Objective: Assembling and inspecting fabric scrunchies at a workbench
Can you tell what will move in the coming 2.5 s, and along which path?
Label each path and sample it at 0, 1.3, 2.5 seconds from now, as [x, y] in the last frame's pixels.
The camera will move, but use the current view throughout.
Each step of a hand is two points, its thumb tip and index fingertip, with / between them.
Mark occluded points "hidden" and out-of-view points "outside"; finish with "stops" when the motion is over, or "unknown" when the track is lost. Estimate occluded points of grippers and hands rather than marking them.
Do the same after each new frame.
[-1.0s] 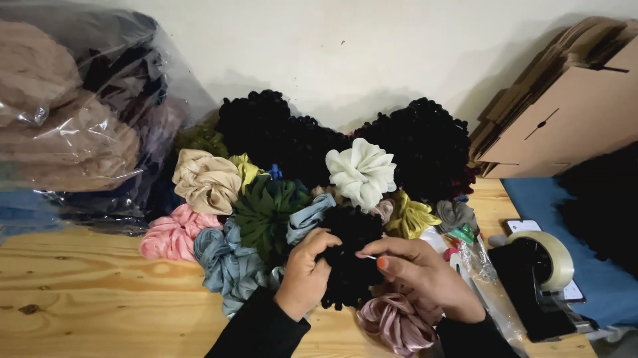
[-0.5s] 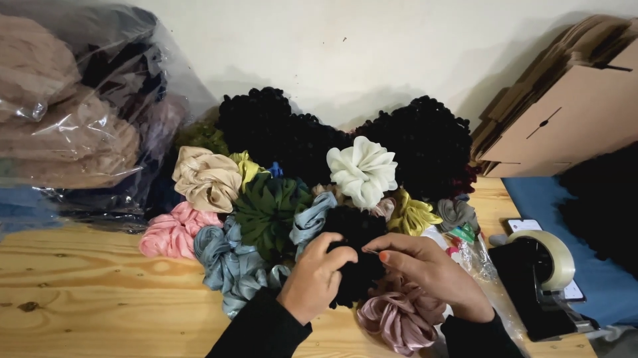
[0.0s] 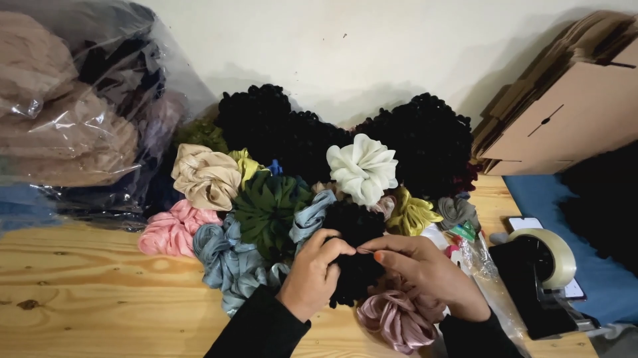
left hand: [327, 263]/[349, 253] [330, 251]/[324, 248] [329, 252]/[336, 226]
right hand: [376, 252]/[358, 252] [380, 257]/[361, 250] [367, 262]/[352, 246]

